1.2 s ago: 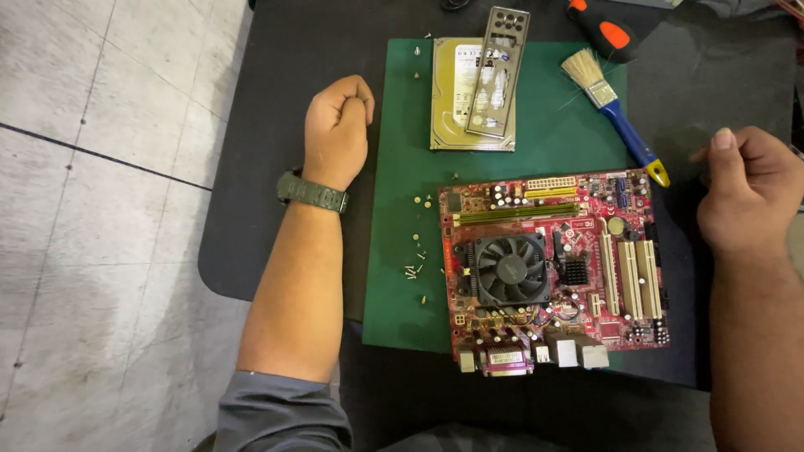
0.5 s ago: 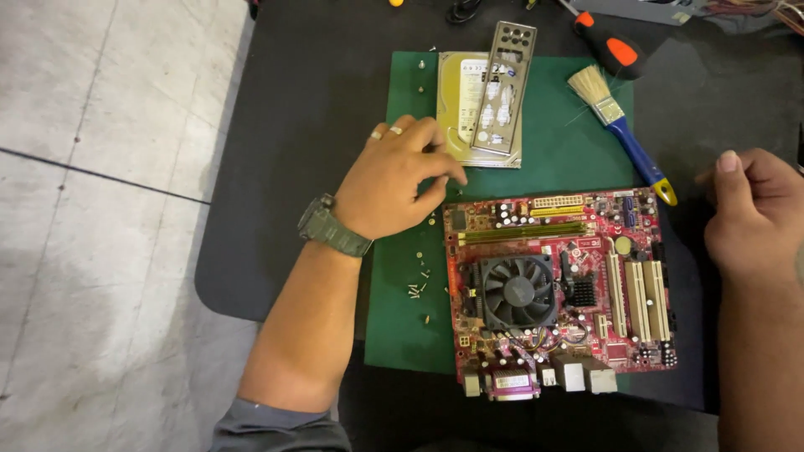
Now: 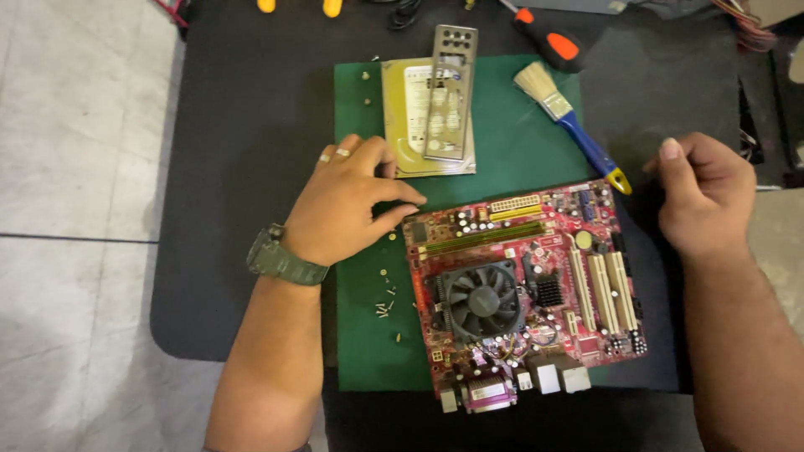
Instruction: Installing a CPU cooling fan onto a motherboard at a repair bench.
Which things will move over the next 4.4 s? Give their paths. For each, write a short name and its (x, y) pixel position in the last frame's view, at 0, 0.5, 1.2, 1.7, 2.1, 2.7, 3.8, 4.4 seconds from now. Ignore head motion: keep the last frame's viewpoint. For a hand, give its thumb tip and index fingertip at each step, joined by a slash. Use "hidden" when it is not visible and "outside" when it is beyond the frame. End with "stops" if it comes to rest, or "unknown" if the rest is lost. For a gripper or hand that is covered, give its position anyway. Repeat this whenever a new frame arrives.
left hand: (413, 207)/(421, 197) (401, 186)/(396, 182) (398, 195)/(382, 187) (399, 201)/(383, 193) (393, 204)/(388, 192) (378, 182)/(374, 186) (420, 402)/(404, 323) (410, 374)/(396, 309)
right hand: (668, 142)/(653, 172) (666, 144)/(649, 174) (659, 147)/(645, 176) (664, 148)/(648, 179) (663, 147)/(653, 178) (666, 141)/(651, 170) (642, 298)/(633, 265) (628, 292)/(623, 269)

